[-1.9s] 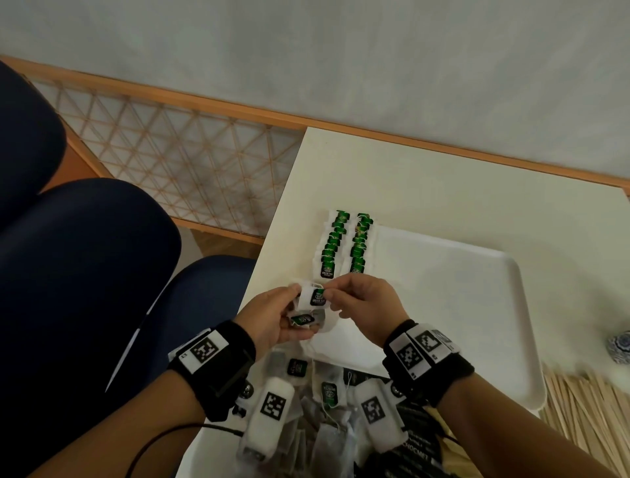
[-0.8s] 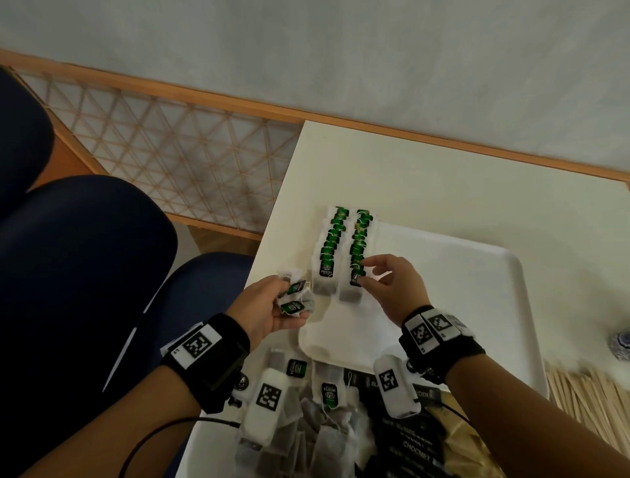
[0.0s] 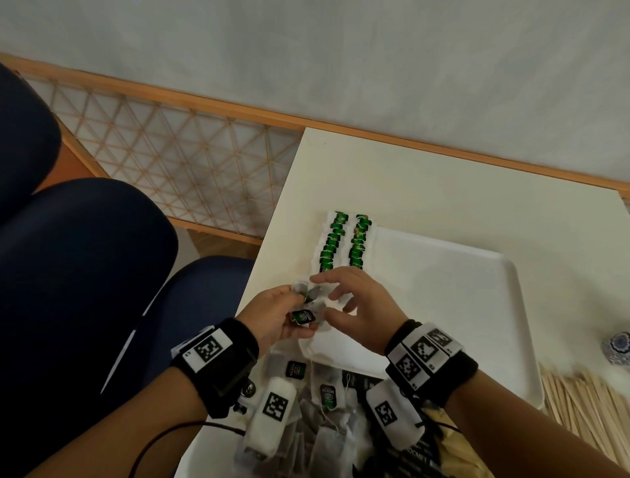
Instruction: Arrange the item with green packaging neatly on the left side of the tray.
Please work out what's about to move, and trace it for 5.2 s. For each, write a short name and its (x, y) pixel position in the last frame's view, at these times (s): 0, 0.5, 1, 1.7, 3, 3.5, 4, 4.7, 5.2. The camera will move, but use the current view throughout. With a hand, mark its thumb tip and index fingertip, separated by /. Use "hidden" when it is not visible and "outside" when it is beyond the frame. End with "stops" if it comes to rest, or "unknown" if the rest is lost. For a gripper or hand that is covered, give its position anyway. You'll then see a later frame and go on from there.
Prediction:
tea bag with green tag: (308, 293) (312, 295) (321, 288) stops
tea bag with green tag: (305, 315) (307, 323) (302, 328) (280, 293) (338, 309) (349, 298) stops
left hand: (303, 297)/(315, 296) (303, 294)/(314, 303) (306, 297)/(310, 312) (279, 292)/(289, 290) (295, 307)/(296, 303) (249, 372)/(247, 365) (254, 367)/(264, 364) (319, 293)/(321, 259) (303, 435)/(305, 433)
right hand: (319, 309)/(313, 279) (318, 301)/(304, 282) (326, 276)/(325, 277) (333, 275)/(327, 275) (340, 303)/(337, 303) (354, 288)/(353, 286) (324, 314)/(311, 308) (359, 295)/(367, 302) (342, 401)/(337, 395)

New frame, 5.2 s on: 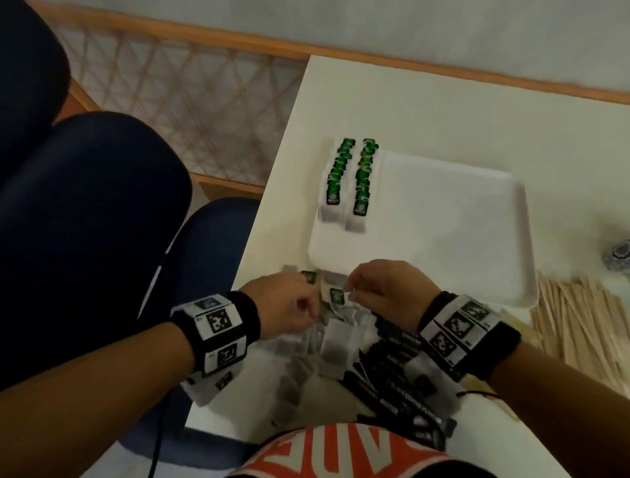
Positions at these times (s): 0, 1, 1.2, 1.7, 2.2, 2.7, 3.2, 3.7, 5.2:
bunch of white tea bags: (332, 327) (318, 329) (319, 325) (320, 318) (321, 315) (321, 303) (321, 298) (320, 308) (305, 278)
left hand: (315, 321)/(317, 319) (305, 350)/(297, 344) (309, 340)/(310, 307) (318, 336)/(317, 297) (316, 323)/(319, 294) (297, 295)/(322, 280) (295, 273)/(320, 270) (331, 300)/(335, 286) (309, 270)/(316, 258)
right hand: (349, 294)/(345, 291) (328, 348)/(347, 323) (337, 340)/(346, 321) (335, 335)/(338, 313) (335, 318)/(325, 300) (332, 305)/(323, 288) (343, 299)/(328, 281) (327, 293)/(320, 273) (332, 289)/(325, 280)

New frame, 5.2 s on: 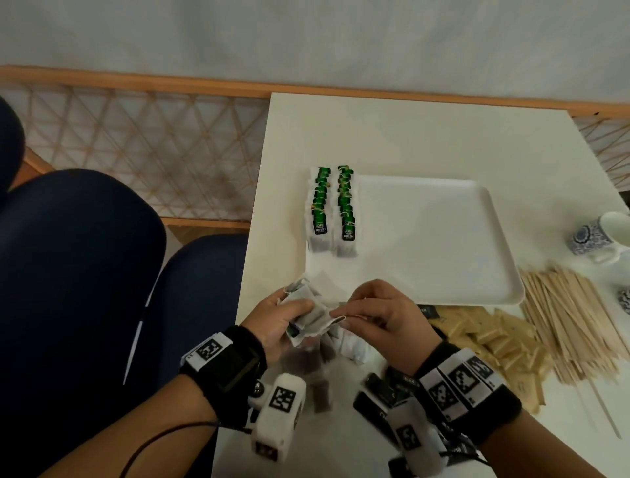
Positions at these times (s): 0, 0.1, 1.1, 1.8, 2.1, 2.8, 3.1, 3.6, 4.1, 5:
bunch of white tea bags: (306, 311) (305, 309) (277, 279) (289, 266) (289, 270) (292, 272) (298, 268) (297, 270) (304, 271) (277, 266)
tea bag with green tag: (329, 321) (330, 318) (319, 238) stops
tea bag with green tag: hidden hidden hidden (318, 266) (334, 244) (342, 232) stops
left hand: (313, 305)/(317, 291) (311, 305)/(315, 290) (281, 282)/(282, 265) (297, 263)/(296, 248) (293, 271)/(293, 259) (295, 269)/(296, 255) (300, 265)/(301, 250) (296, 262)/(300, 250) (304, 261)/(309, 251) (276, 257)/(279, 251)
right hand: (342, 320)/(333, 313) (342, 315)/(335, 309) (334, 221)/(325, 214) (318, 268)/(338, 285) (345, 246)/(348, 245) (359, 228)/(359, 220) (365, 267)/(338, 274) (333, 263)/(313, 264) (331, 259)/(321, 249) (327, 252)/(315, 252)

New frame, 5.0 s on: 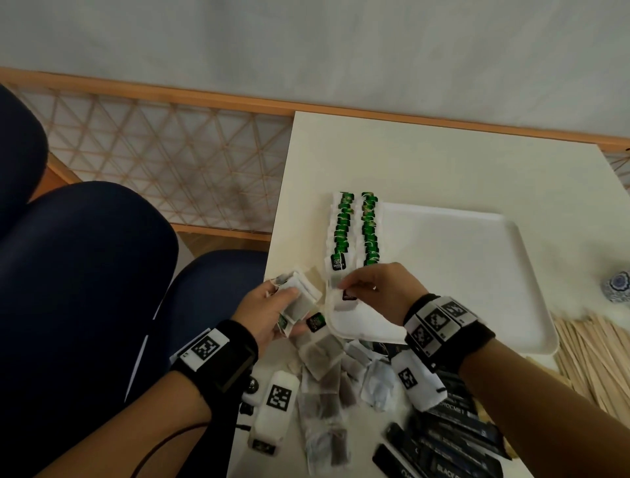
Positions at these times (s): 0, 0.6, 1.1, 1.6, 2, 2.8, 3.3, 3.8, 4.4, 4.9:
bunch of white tea bags: (297, 299) (302, 302) (323, 319) (324, 325) (321, 316) (310, 305) (317, 312) (318, 313) (333, 326) (313, 311)
tea bag with green tag: (345, 299) (340, 276) stops
tea bag with green tag: hidden hidden (331, 317) (348, 309) (352, 314) (370, 280) (374, 276) stops
tea bag with green tag: hidden hidden hidden hidden hidden (321, 295) (332, 298) (330, 304) (356, 344) (343, 314)
left hand: (297, 289)/(300, 282) (300, 285)/(306, 285) (321, 289)/(336, 296) (331, 292)/(344, 299) (335, 305)/(338, 293) (311, 284)/(317, 289) (323, 289)/(332, 297) (322, 299)/(329, 308) (356, 338)/(354, 319) (325, 310)/(328, 305)
right hand: (350, 287)/(338, 286) (343, 265)/(333, 256) (345, 334)/(332, 323) (357, 304)/(348, 292) (355, 309)/(351, 289) (376, 271)/(366, 264) (339, 332)/(329, 309) (353, 306)/(344, 305) (375, 327)/(359, 337) (354, 307)/(343, 292)

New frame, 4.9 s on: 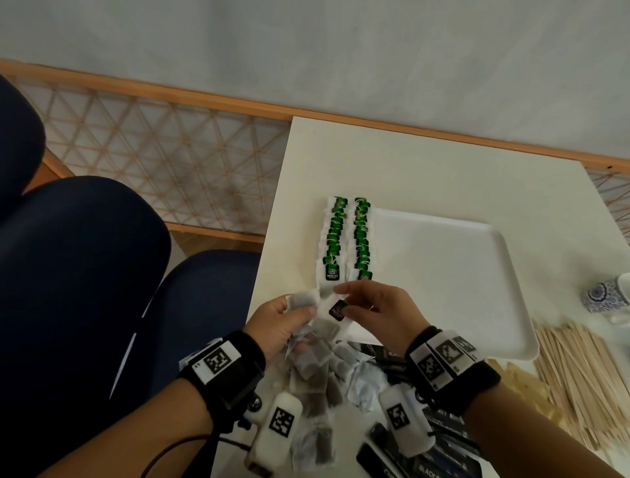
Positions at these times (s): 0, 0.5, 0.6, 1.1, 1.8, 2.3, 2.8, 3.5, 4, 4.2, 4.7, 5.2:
bunch of white tea bags: (303, 310) (284, 316) (286, 315) (296, 322) (301, 333) (298, 332) (295, 330) (307, 327) (318, 325) (322, 323) hidden hidden
tea bag with green tag: (333, 313) (327, 289) stops
tea bag with green tag: hidden (286, 306) (288, 305) (304, 309) (324, 312) (337, 314) (360, 310) (363, 289) stops
tea bag with green tag: hidden hidden hidden hidden hidden hidden hidden (309, 326) (319, 324) (326, 321) (335, 304) (335, 322)
left hand: (316, 310)/(318, 306) (281, 306)/(293, 311) (283, 303)/(296, 310) (298, 297)/(311, 314) (318, 304)/(328, 317) (340, 316)/(334, 312) (298, 321)/(308, 304) (314, 320)/(320, 302) (321, 323)/(328, 301) (325, 320)/(329, 299) (323, 314)/(321, 292) (315, 317)/(319, 294)
right hand: (343, 308)/(333, 293) (335, 275)/(322, 272) (333, 272)/(321, 269) (315, 337)/(310, 314) (332, 305)/(326, 305) (339, 299)/(327, 294) (362, 299)/(353, 296) (371, 319)/(359, 321) (363, 315)/(346, 318) (349, 303)/(343, 288) (344, 312)/(339, 292) (337, 310)/(334, 309)

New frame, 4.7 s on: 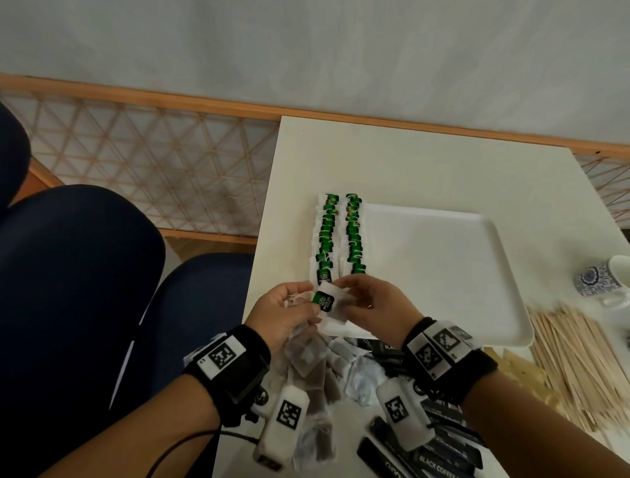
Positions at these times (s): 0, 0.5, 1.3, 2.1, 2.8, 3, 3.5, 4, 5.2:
tea bag with green tag: (330, 301) (330, 319) (322, 293) (326, 287) stops
tea bag with green tag: (300, 303) (299, 305) (279, 319) (323, 318) (355, 290) stops
left hand: (318, 311)/(315, 289) (310, 314)/(313, 291) (286, 327)/(285, 306) (330, 330)/(324, 304) (329, 304)/(294, 264) (330, 308)/(304, 260) (329, 300)/(319, 263) (320, 441)/(316, 363) (317, 369)/(336, 343)
right hand: (338, 308)/(332, 288) (331, 307)/(328, 305) (328, 275)/(321, 276) (330, 316)/(325, 311) (361, 293)/(380, 266) (354, 311)/(379, 268) (355, 298)/(361, 272) (338, 399)/(338, 336) (340, 359)/(336, 347)

